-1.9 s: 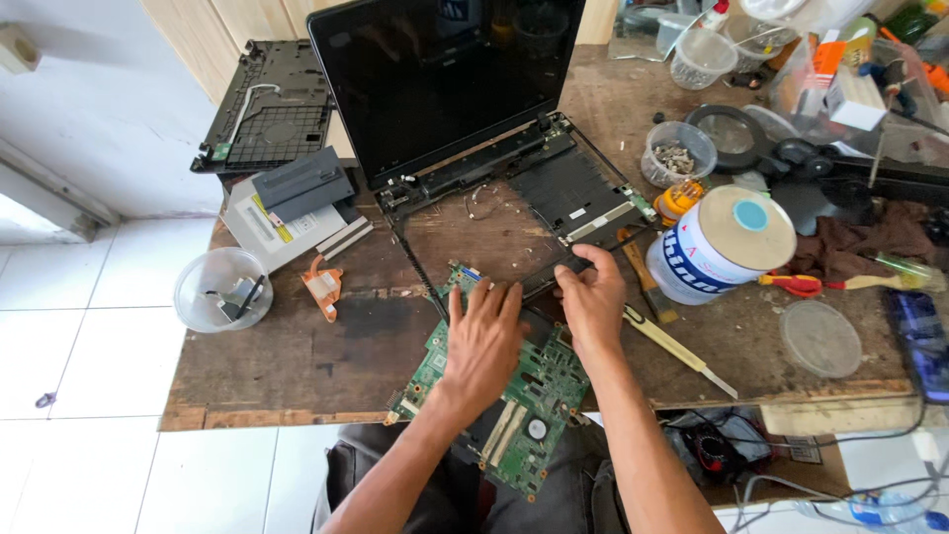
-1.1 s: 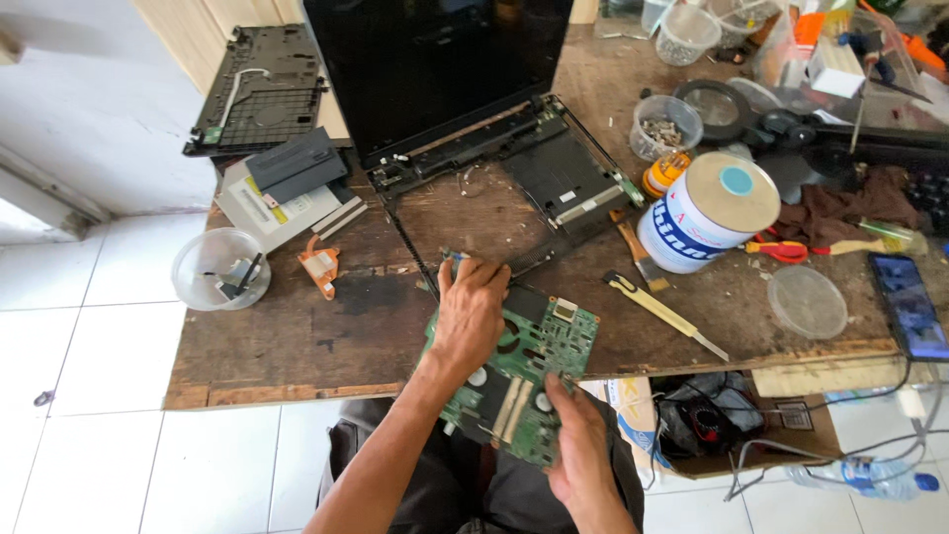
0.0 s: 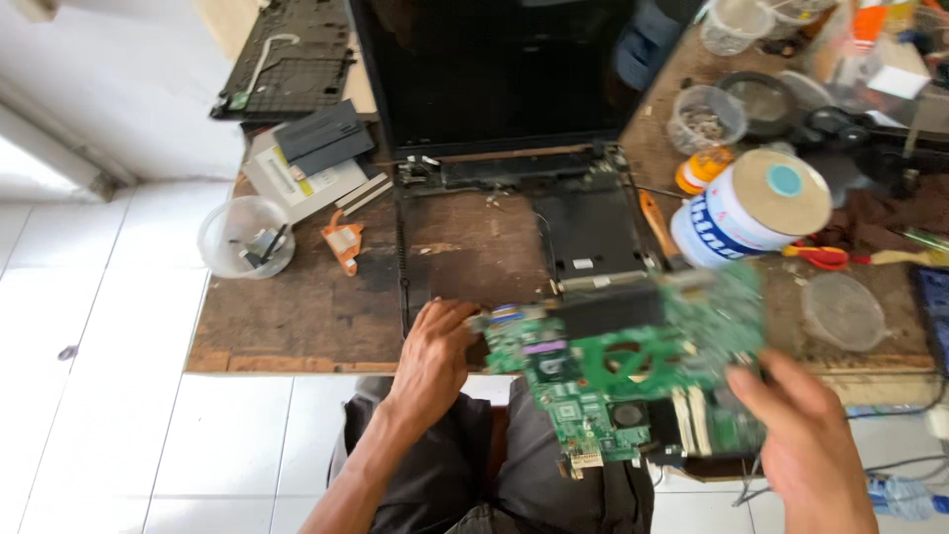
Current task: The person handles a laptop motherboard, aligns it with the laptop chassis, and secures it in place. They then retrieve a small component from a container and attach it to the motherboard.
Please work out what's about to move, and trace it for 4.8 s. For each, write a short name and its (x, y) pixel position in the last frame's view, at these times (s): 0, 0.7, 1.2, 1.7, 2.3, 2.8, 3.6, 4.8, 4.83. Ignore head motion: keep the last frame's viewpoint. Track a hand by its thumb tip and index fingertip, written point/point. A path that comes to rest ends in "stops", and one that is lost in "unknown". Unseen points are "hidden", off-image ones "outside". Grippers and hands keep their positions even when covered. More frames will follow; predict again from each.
green laptop motherboard: (630, 368) (507, 288) (494, 284) (487, 281) (488, 280) (497, 282) (486, 280) (472, 285) (472, 285)
open black laptop chassis with screen: (512, 163) (505, 194) stops
left hand: (457, 348)/(478, 336) (415, 370)/(396, 326) (412, 370)/(382, 323) (413, 368)/(387, 327) (410, 358)/(365, 307) (407, 360)/(399, 324) (418, 373)/(386, 320) (423, 375)/(363, 316) (423, 375)/(364, 316)
right hand: (737, 369)/(732, 344) (572, 290)/(579, 277) (558, 288)/(562, 280) (543, 295)/(548, 272) (539, 302)/(543, 278) (566, 313)/(559, 272) (564, 352)/(552, 278) (532, 258)/(548, 239) (531, 257)/(543, 242)

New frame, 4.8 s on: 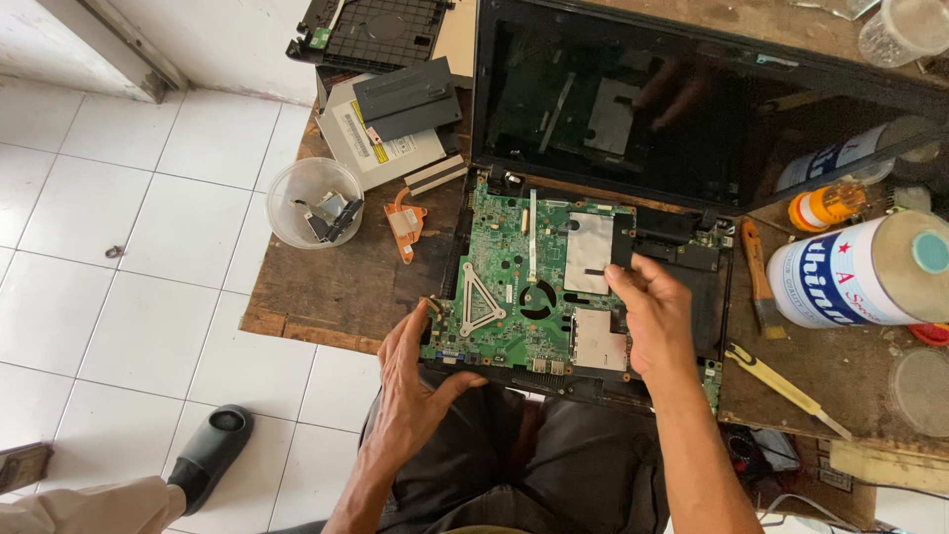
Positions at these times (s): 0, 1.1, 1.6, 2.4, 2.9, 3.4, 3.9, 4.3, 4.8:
green laptop motherboard: (537, 285) (570, 303) (539, 309) (550, 299) (541, 302) (546, 295) (519, 294) (510, 289) (509, 290)
left hand: (477, 377)/(425, 304) (471, 363)/(396, 298) (448, 359)/(434, 307) (448, 362)/(432, 307) (444, 378)/(429, 304) (452, 366)/(427, 304) (454, 385)/(426, 313) (433, 352)/(430, 322) (434, 352)/(436, 333)
right hand: (610, 271)/(623, 253) (659, 305)/(661, 286) (572, 384)/(576, 405) (554, 388)/(567, 434) (554, 394)/(564, 442) (550, 384)/(562, 440) (563, 381)/(559, 399) (555, 391)/(552, 392) (596, 380)/(607, 345)

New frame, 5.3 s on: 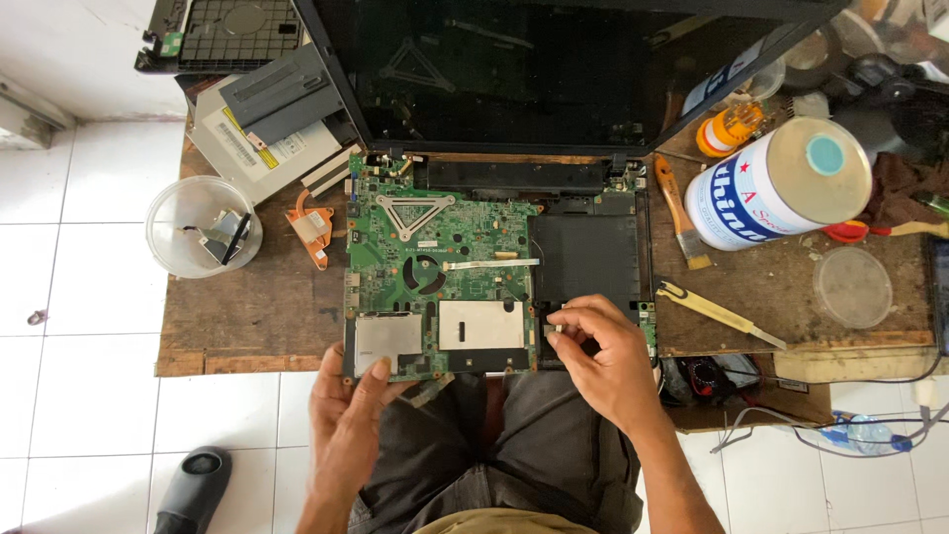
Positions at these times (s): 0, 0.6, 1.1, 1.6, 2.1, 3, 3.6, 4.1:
green laptop motherboard: (440, 282) (410, 290) (345, 298) (366, 287) (370, 286) (374, 282) (366, 281) (411, 274)
left hand: (381, 368)/(368, 349) (331, 417)/(299, 377) (283, 420)/(252, 386) (307, 403)/(282, 374) (308, 401)/(283, 373) (311, 391)/(285, 358) (295, 384)/(272, 361) (344, 377)/(316, 347)
right hand: (553, 334)/(548, 323) (542, 331)/(534, 307) (534, 274)/(534, 276) (610, 326)/(608, 302) (539, 266)/(536, 236) (600, 230)/(593, 234) (557, 309)/(578, 257) (561, 354)/(577, 257)

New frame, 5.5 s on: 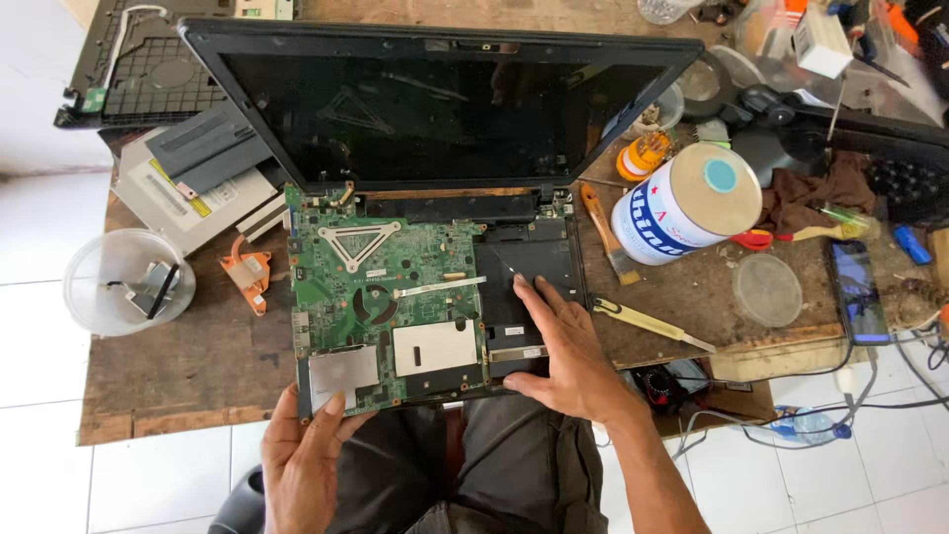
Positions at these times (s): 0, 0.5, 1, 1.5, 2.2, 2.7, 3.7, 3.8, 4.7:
green laptop motherboard: (389, 301) (386, 312) (390, 307) (390, 304) (379, 302) (331, 296) (376, 304) (378, 303) (389, 304)
left hand: (331, 404)/(324, 374) (335, 410)/(335, 388) (333, 402)/(328, 387) (330, 397)/(311, 365) (314, 396)/(291, 363) (272, 408)/(235, 370) (312, 403)/(288, 365) (309, 403)/(284, 360) (361, 395)/(372, 377)
right hand: (506, 382)/(517, 283) (505, 382)/(516, 284) (505, 382)/(516, 285) (505, 383)/(515, 285) (505, 383)/(516, 287) (504, 382)/(516, 286) (496, 347)/(508, 292) stops

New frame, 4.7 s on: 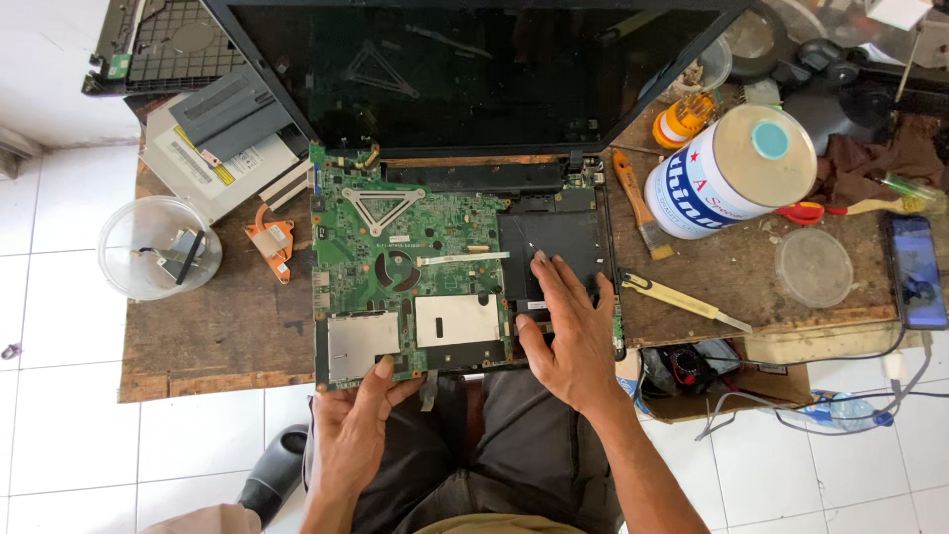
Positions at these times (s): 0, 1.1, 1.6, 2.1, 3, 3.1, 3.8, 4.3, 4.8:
left hand: (383, 364)/(393, 347) (342, 357)/(362, 348) (356, 351)/(324, 320) (356, 344)/(312, 296) (331, 235)/(321, 202) (332, 237)/(322, 203) (332, 244)/(323, 212) (332, 247)/(323, 219) (342, 261)/(326, 226)
right hand: (523, 315)/(531, 265) (522, 315)/(534, 264) (521, 316)/(534, 263) (520, 317)/(534, 262) (519, 319)/(532, 262) (515, 318)/(531, 262) (507, 325)/(538, 262) (502, 379)/(520, 299) (508, 377)/(524, 297)

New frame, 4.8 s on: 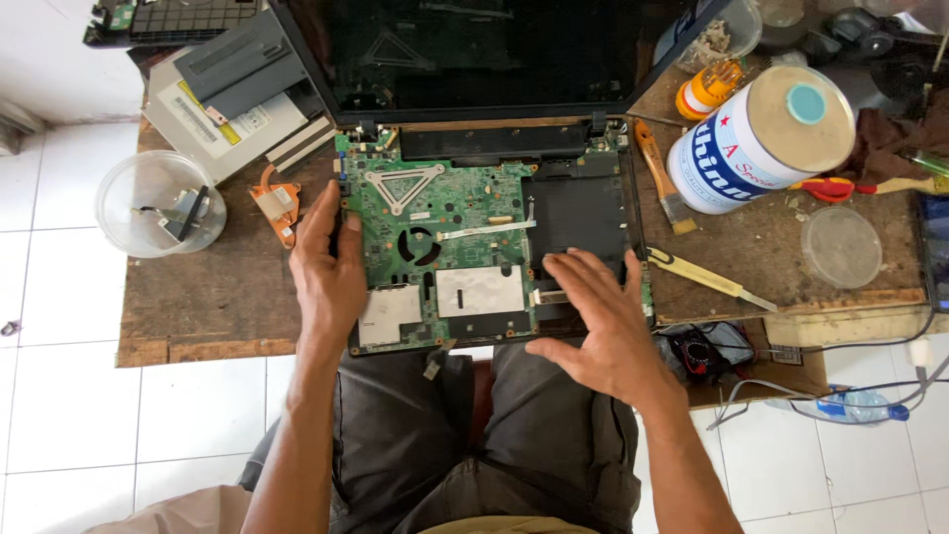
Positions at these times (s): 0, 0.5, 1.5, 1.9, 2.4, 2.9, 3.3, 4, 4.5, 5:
green laptop motherboard: (436, 248) (439, 249) (433, 241) (433, 242) (450, 244) (451, 252) stops
left hand: (352, 222)/(336, 186) (348, 318)/(345, 281) (349, 357)/(349, 321) (354, 358)/(357, 323) (340, 240)/(333, 210) (356, 194)/(336, 154) (356, 193)/(340, 166) (357, 189)/(346, 175) stops
right hand: (523, 349)/(543, 264) (539, 329)/(545, 263) (383, 350)/(356, 304) (385, 351)/(357, 306) (356, 299)/(356, 260) (417, 158)/(413, 137) (383, 139)/(392, 133) (398, 140)/(390, 134) (398, 152)/(385, 146) (416, 162)/(390, 143)

